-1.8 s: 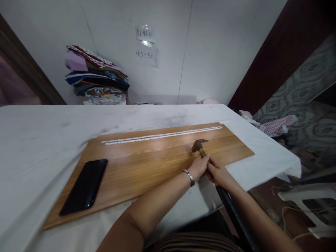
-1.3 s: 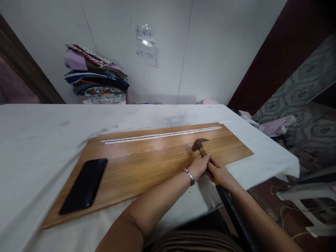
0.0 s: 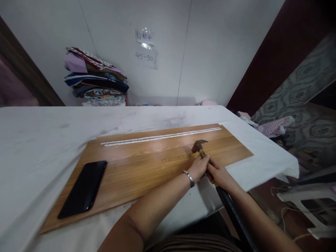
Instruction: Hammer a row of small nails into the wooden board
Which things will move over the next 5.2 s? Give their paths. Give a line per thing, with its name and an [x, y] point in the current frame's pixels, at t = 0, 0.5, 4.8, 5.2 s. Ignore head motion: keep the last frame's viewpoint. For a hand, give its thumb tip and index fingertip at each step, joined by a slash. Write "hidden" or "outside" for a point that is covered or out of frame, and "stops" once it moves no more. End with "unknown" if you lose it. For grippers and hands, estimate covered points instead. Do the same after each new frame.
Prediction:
right hand: [204, 163]/[201, 164] [204, 163]/[203, 166] [205, 163]/[202, 162] [204, 161]/[197, 158]

